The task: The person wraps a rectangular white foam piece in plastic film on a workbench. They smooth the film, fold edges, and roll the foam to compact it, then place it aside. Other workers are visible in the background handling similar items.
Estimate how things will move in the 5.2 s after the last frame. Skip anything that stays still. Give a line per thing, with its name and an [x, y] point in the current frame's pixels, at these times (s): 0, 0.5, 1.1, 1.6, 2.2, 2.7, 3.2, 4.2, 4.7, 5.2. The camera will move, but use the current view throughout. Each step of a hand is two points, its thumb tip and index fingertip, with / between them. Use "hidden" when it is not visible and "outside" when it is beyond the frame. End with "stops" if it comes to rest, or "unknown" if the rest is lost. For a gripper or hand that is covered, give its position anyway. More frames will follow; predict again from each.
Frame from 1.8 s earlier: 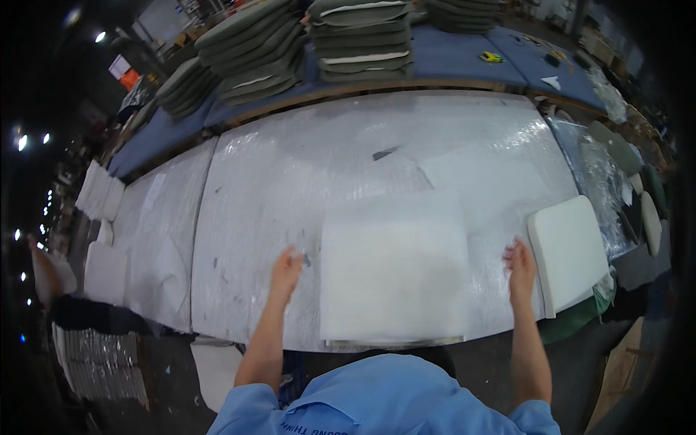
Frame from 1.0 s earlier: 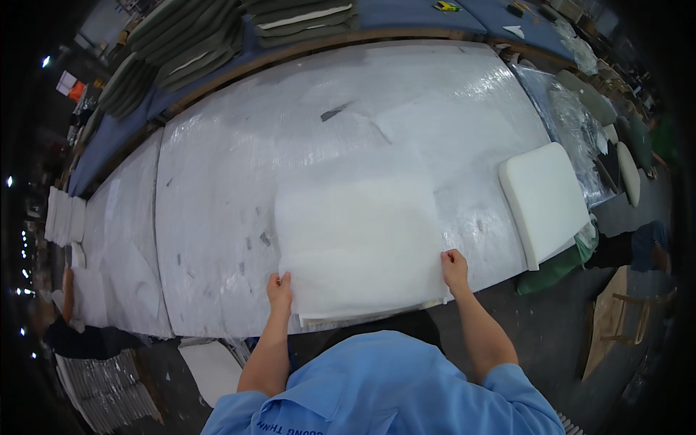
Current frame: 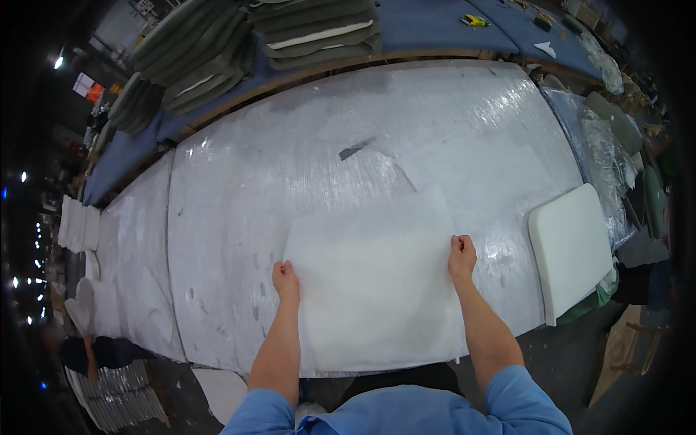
left hand: [288, 258]/[289, 262] [286, 265]/[288, 269] [302, 224]/[300, 233] [277, 232]/[281, 239] [272, 234]/[276, 240] [292, 218]/[297, 227] [279, 218]/[281, 229] [290, 272]/[289, 277] [288, 269]/[294, 280] [281, 272]/[289, 288]
right hand: [453, 235]/[454, 241] [462, 242]/[460, 247] [432, 206]/[435, 218] [452, 209]/[452, 221] [459, 211]/[459, 222] [440, 200]/[443, 215] [457, 193]/[459, 209] [451, 248]/[454, 254] [459, 251]/[458, 262] [465, 252]/[465, 264]

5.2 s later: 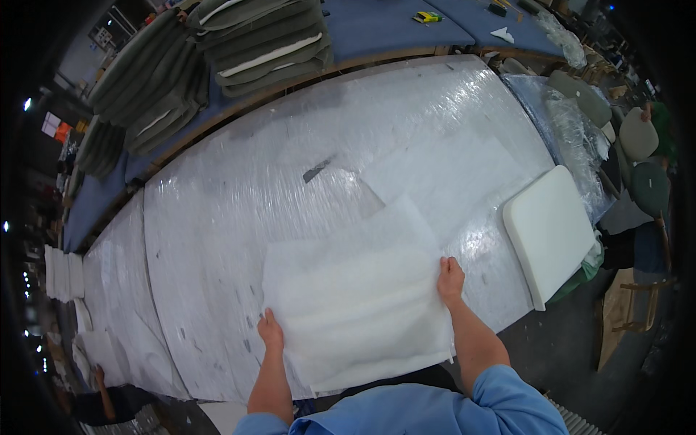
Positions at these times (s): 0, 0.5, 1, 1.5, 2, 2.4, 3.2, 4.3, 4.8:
left hand: [265, 302]/[276, 315] [289, 330]/[294, 334] [310, 349]/[313, 344] [283, 339]/[287, 343] [275, 336]/[279, 341] [299, 354]/[303, 350] [294, 370]/[295, 371] [268, 328]/[273, 335] [268, 328]/[274, 334]
right hand: [444, 256]/[445, 267] [442, 283]/[444, 288] [441, 296]/[443, 304] [448, 292]/[451, 299] [449, 289]/[453, 297] [442, 310]/[447, 310] [452, 323]/[454, 323] [448, 269]/[449, 278] [447, 267]/[448, 275]

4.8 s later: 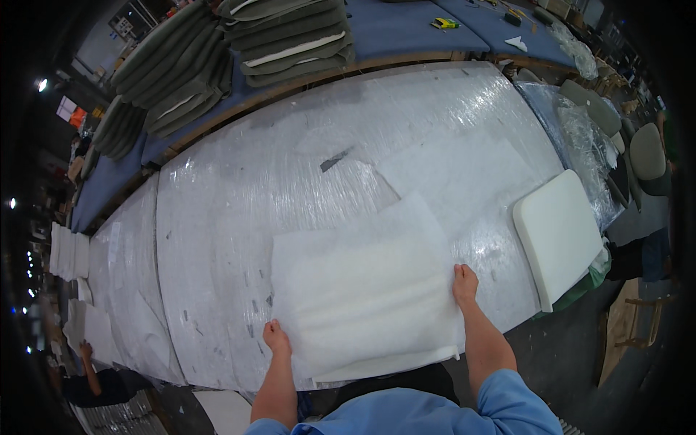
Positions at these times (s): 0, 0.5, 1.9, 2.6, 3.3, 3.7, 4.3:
left hand: [274, 313]/[279, 320] [282, 288]/[286, 288] [270, 264]/[275, 267] [299, 343]/[303, 342] [312, 366]/[313, 362] [309, 367]/[310, 365] [297, 348]/[299, 345]
right hand: [457, 263]/[457, 272] [445, 236]/[444, 247] [437, 219]/[440, 232] [447, 301]/[452, 305] [460, 323]/[463, 324] [461, 323]/[464, 325] [462, 305]/[460, 308]

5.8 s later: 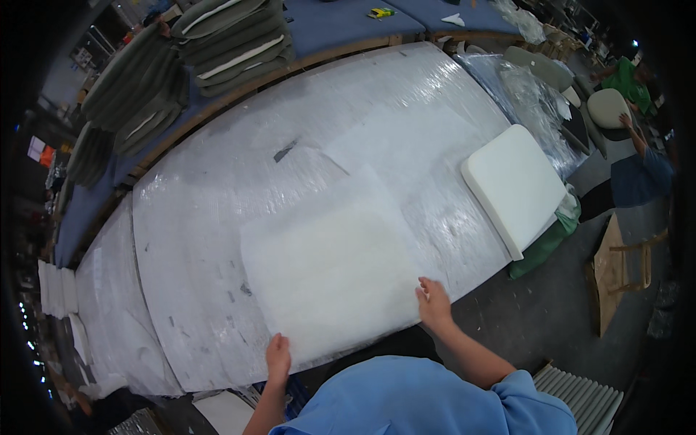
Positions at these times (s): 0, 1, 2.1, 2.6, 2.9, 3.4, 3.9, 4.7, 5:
left hand: [285, 335]/[286, 335] [282, 323]/[291, 327] [260, 296]/[269, 299] [256, 285]/[260, 286] [257, 288]/[265, 288] [241, 306]/[251, 308] [273, 298]/[280, 304] [276, 294]/[286, 296] [280, 301]/[279, 310]
right hand: [420, 287]/[425, 278] [411, 270]/[411, 281] [417, 240]/[415, 242] [411, 233]/[413, 244] [407, 237]/[413, 247] [434, 233]/[433, 233] [395, 255]/[406, 253] [397, 247]/[406, 258] [400, 244]/[410, 254]

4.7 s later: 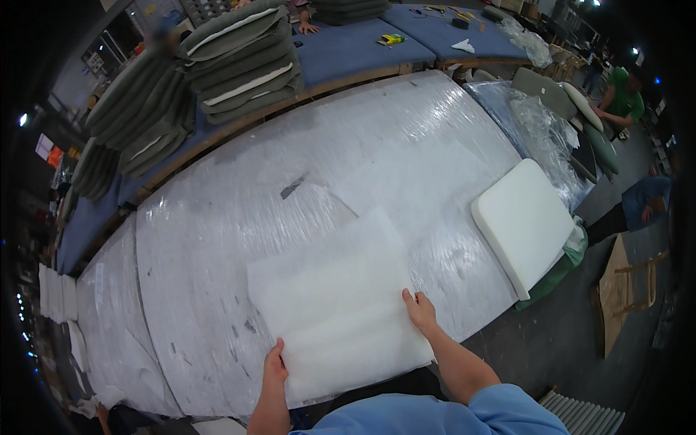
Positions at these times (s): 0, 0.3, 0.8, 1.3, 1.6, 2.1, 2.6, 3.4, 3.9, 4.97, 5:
left hand: [281, 334]/[291, 334] [285, 339]/[284, 346] [257, 298]/[263, 301] [258, 300]/[266, 303] [258, 297]/[265, 301] [249, 317]/[252, 314] [273, 314]/[271, 314] [257, 306]/[274, 306] [252, 289]/[259, 296] [229, 296]/[232, 296] [230, 299]/[234, 298]
right hand: [404, 290]/[412, 299] [407, 286]/[417, 294] [403, 242]/[403, 255] [403, 249]/[408, 258] [402, 248]/[407, 256] [421, 258]/[421, 256] [400, 265]/[404, 269] [403, 253]/[399, 272] [392, 233]/[393, 243] [412, 226]/[415, 228] [413, 227]/[415, 229]

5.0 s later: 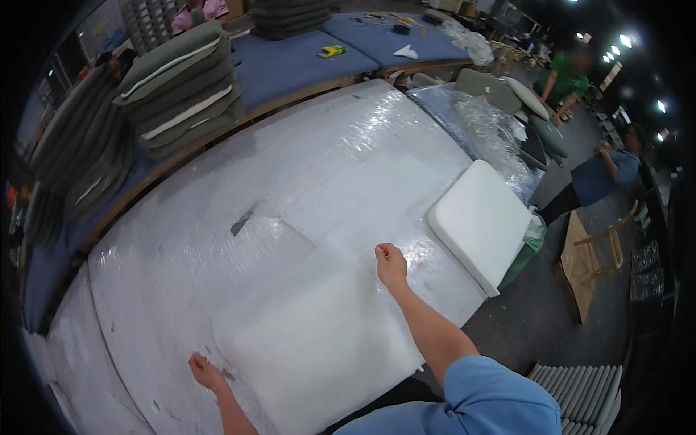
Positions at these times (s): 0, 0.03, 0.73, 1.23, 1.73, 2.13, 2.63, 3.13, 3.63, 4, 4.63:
left hand: [199, 349]/[201, 347] [201, 351]/[204, 349] [230, 341]/[243, 341] [241, 371]/[250, 372] [253, 389]/[265, 388] [267, 401]/[278, 399] [269, 414]/[275, 412] [284, 417]/[288, 417] [276, 416]/[280, 418] [279, 413]/[278, 413] [287, 411]/[288, 416]
right hand: [372, 248]/[375, 249] [373, 250]/[375, 251] [352, 264]/[352, 281] [373, 290]/[378, 301] [388, 307]/[387, 320] [396, 311]/[391, 323] [412, 319]/[406, 327] [412, 332]/[408, 338] [405, 338]/[405, 341] [403, 338]/[407, 337] [399, 338]/[401, 336]

